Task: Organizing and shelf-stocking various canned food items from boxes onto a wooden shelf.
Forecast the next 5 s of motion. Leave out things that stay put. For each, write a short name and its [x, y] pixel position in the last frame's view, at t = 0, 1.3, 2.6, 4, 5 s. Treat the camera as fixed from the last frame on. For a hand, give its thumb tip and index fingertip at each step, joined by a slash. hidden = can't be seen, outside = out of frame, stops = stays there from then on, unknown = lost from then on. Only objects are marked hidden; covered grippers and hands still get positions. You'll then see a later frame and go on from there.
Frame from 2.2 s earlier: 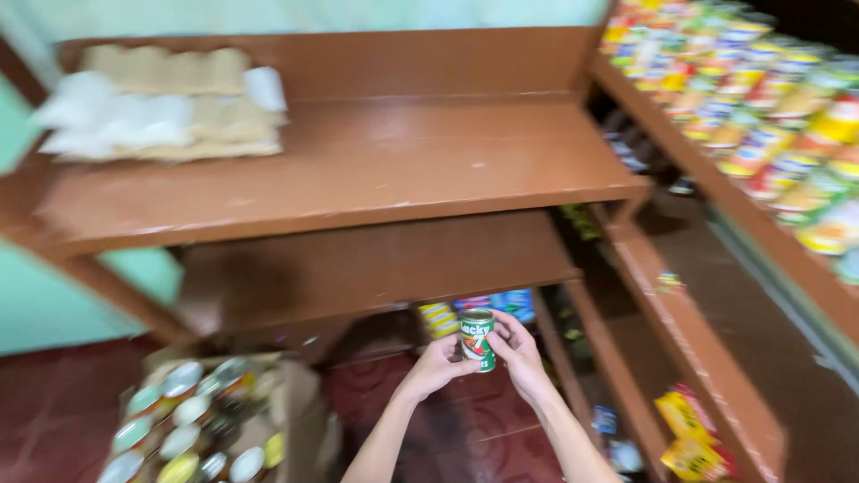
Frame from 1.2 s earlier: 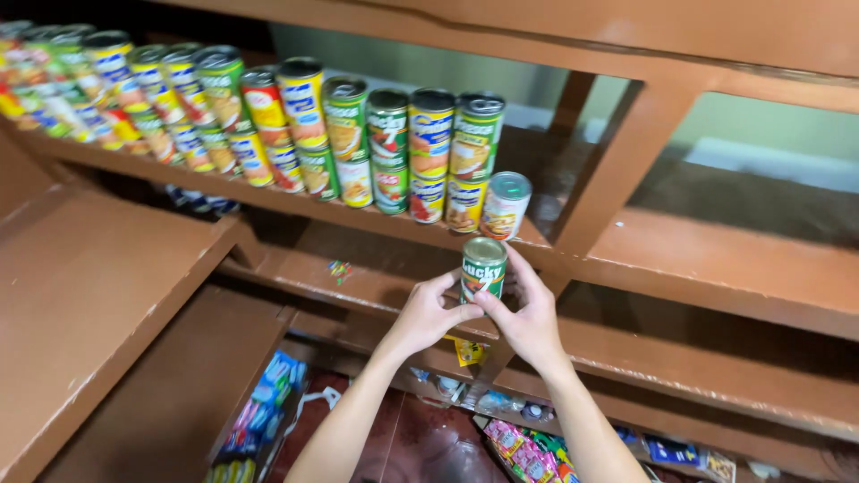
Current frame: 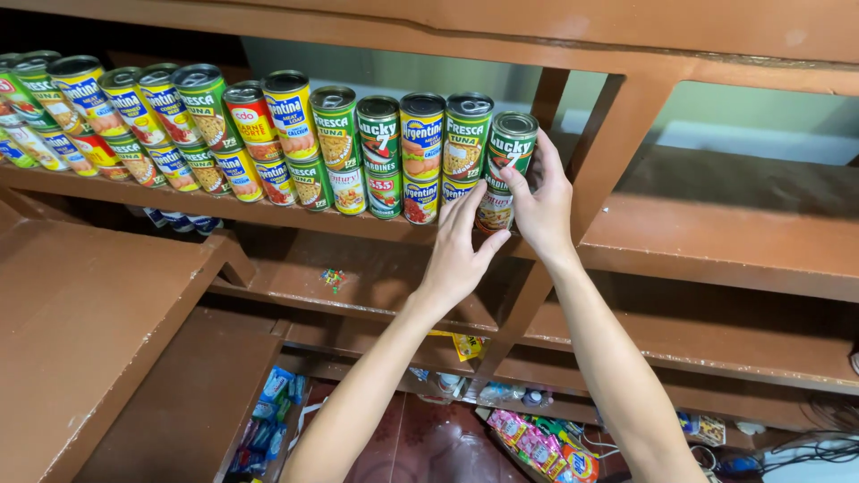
green Lucky 7 sardines can: [510, 152] [537, 149] stops
left hand: [507, 235]/[482, 183] [490, 284]/[466, 235] outside outside outside
right hand: [503, 169]/[530, 126] [503, 256]/[533, 229] outside outside outside

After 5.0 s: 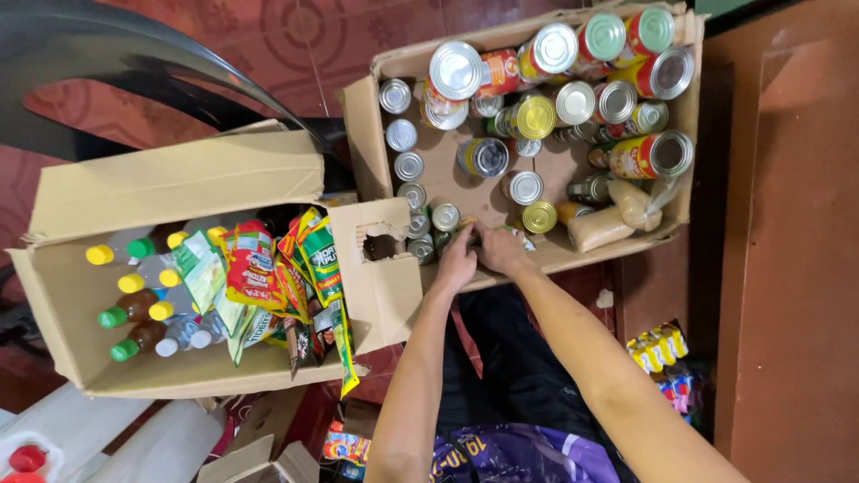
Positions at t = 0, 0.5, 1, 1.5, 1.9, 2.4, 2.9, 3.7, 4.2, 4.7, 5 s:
yellow Argentina meat loaf can: [513, 273] [499, 256] [661, 367] outside outside outside outside outside outside outside outside
left hand: [472, 250]/[469, 220] [489, 285]/[474, 238] [618, 377]/[637, 300] outside outside outside outside outside outside outside outside
right hand: [472, 251]/[475, 224] [508, 265]/[515, 232] [675, 368]/[654, 332] outside outside outside outside outside outside outside outside

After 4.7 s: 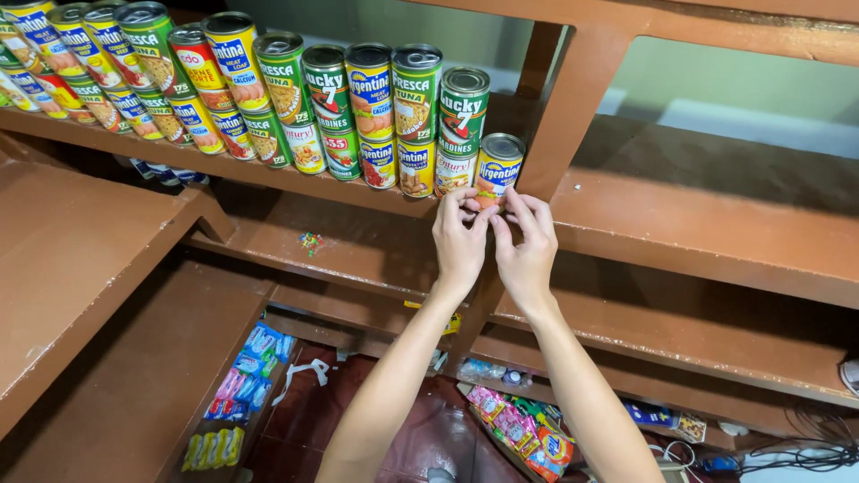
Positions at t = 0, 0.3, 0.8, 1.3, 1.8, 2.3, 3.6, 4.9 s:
yellow Argentina meat loaf can: [498, 170] [499, 171] [504, 171] [505, 170] [511, 155] [511, 155] hidden hidden
left hand: [490, 208]/[473, 193] [491, 209]/[474, 193] [493, 209]/[477, 196] [495, 213]/[481, 202] [425, 279]/[420, 275] [257, 407]/[262, 404] outside outside
right hand: [496, 215]/[510, 188] [496, 215]/[509, 189] [496, 218]/[511, 194] [496, 226]/[509, 202] [444, 287]/[449, 269] [281, 406]/[271, 391] outside outside

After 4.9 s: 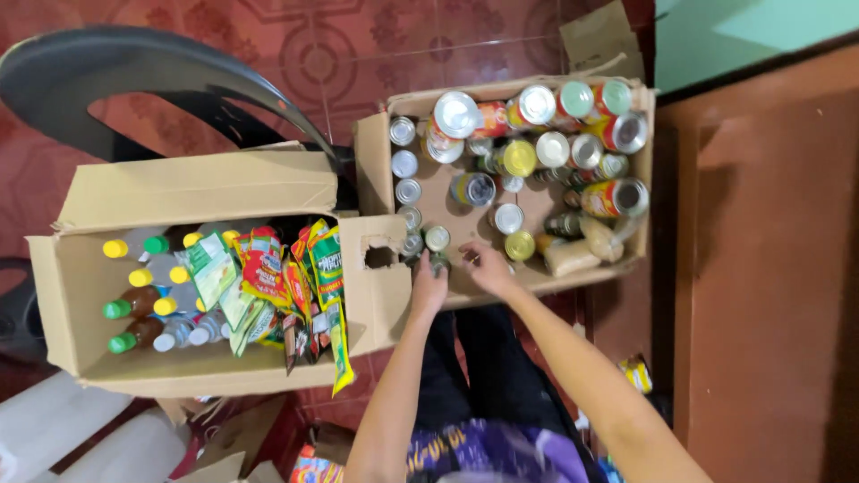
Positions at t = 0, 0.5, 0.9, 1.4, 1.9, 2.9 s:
green Fresca tuna can: [436, 243] [435, 224] [437, 220] [474, 254] [550, 319] outside
left hand: [445, 269]/[426, 252] [443, 250]/[423, 226] [446, 240]/[422, 224] [428, 262]/[421, 238] [487, 284]/[525, 305] outside
right hand: [461, 267]/[463, 255] [440, 247]/[437, 207] [442, 242]/[440, 211] [482, 271]/[485, 241] [590, 345]/[581, 300] outside

